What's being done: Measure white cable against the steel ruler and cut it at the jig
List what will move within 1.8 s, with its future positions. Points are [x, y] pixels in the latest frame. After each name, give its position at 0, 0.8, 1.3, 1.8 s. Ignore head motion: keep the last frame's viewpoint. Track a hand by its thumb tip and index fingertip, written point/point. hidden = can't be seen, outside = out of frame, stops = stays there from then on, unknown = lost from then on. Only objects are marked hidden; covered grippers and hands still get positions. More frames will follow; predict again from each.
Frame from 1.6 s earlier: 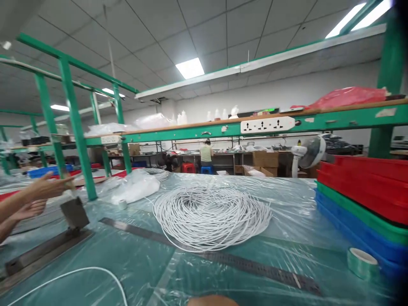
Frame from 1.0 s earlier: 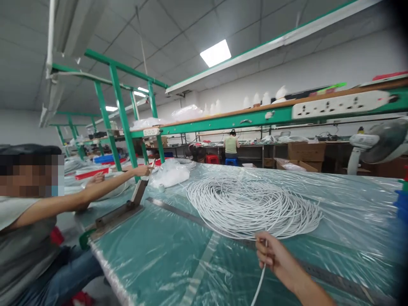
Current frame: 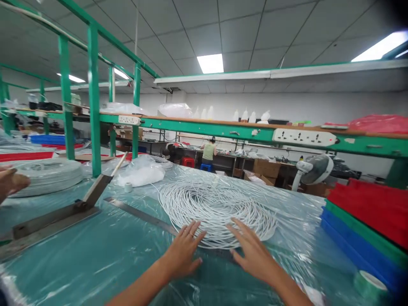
left hand: [196, 263]/[206, 231] [189, 224]/[195, 208] [191, 218]/[195, 204] [193, 211]/[196, 200]
right hand: [235, 245]/[227, 225] [224, 234]/[221, 215] [223, 228]/[221, 210] [223, 220]/[222, 206]

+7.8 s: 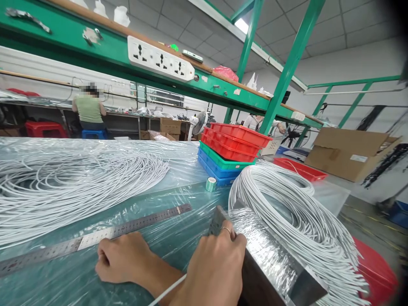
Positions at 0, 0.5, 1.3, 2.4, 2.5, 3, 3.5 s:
single white cable length: [173, 286] [176, 286] outside outside outside outside outside
left hand: [225, 259]/[237, 253] [226, 266]/[239, 256] [246, 259]/[242, 258] [245, 255]/[242, 257] [245, 253]/[242, 257] [242, 249]/[241, 256] [242, 251]/[241, 255]
right hand: [98, 263]/[104, 257] [99, 263]/[105, 257] [106, 257]/[104, 260] stops

